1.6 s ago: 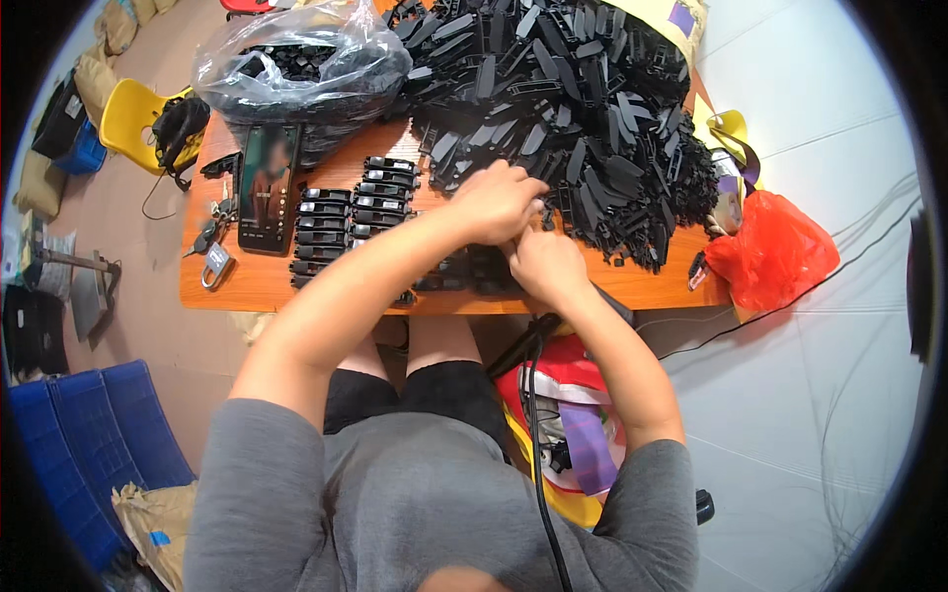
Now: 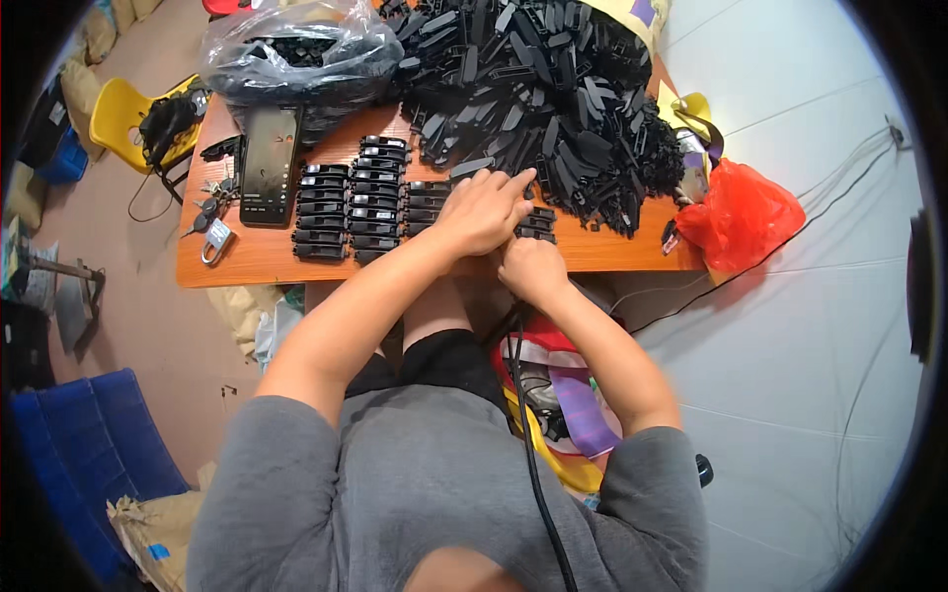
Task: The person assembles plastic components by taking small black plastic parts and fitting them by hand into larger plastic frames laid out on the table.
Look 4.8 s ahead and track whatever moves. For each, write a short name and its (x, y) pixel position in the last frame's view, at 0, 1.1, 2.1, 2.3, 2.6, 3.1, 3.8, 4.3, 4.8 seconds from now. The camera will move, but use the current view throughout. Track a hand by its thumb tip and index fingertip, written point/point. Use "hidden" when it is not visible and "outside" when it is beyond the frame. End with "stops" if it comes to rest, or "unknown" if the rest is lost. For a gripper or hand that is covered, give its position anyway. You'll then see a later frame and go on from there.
black-handled hand tool: hidden hidden (560, 230) (559, 240) (558, 241) (560, 264) (553, 278) (555, 294) hidden
left hand: (526, 207)/(527, 172) (541, 221)/(540, 189) (462, 138)/(459, 105) (461, 150)/(458, 124) (462, 150)/(457, 120) (462, 175)/(460, 146) (459, 180)/(455, 144) (466, 199)/(461, 162) (418, 108)/(422, 107)
right hand: (496, 250)/(513, 257) (505, 270)/(515, 274) (441, 191)/(459, 191) (442, 203)/(464, 203) (441, 197)/(459, 195) (442, 222)/(463, 224) (440, 231)/(461, 231) (452, 251)/(464, 250) (395, 137)/(417, 143)

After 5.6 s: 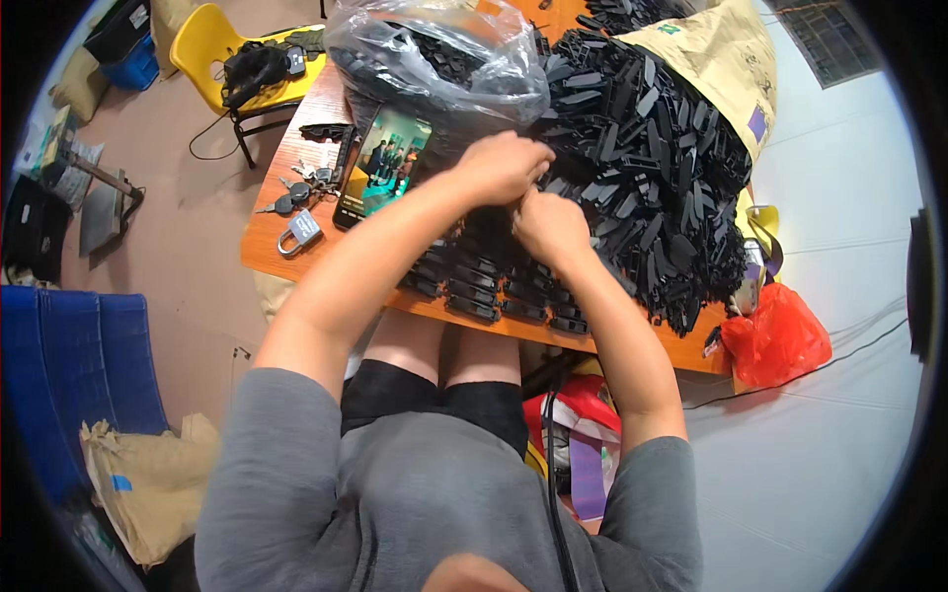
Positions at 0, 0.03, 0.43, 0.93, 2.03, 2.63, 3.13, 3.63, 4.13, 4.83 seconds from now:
black-handled hand tool: hidden hidden hidden (611, 294) (610, 312) (608, 330) (606, 347) (601, 354) (599, 365) (595, 383)
left hand: (544, 169)/(545, 161) (540, 174)/(542, 166) (542, 157)/(542, 148) (538, 174)/(540, 162) (527, 198)/(529, 177) (519, 215)/(519, 185) (520, 235)/(518, 201) (516, 233)/(517, 204) (514, 257)/(514, 225) (520, 264)/(517, 230)
right hand: (511, 201)/(528, 206) (508, 207)/(526, 212) (512, 198)/(528, 211) (506, 215)/(521, 223) (500, 242)/(516, 254) (492, 266)/(505, 266) (491, 281)/(509, 282) (492, 282)/(506, 285) (491, 301)/(500, 299) (486, 312)/(502, 310)

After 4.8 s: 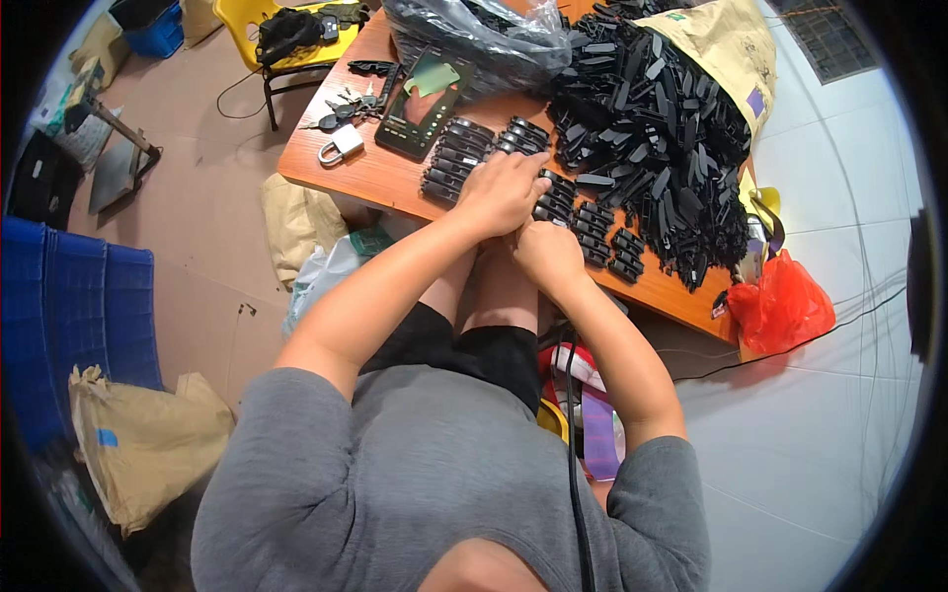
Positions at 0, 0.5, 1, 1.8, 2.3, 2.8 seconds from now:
black-handled hand tool: (615, 305) (626, 231) hidden hidden hidden hidden
left hand: (546, 182)/(542, 156) (556, 120)/(550, 101) (517, 111)/(510, 112) (524, 114)/(527, 90) (511, 118)/(513, 97) (517, 107)/(516, 87)
right hand: (510, 234)/(524, 237) (519, 159)/(535, 171) (482, 131)/(500, 150) (485, 158)/(491, 163) (474, 158)/(482, 163) (469, 153)/(481, 160)

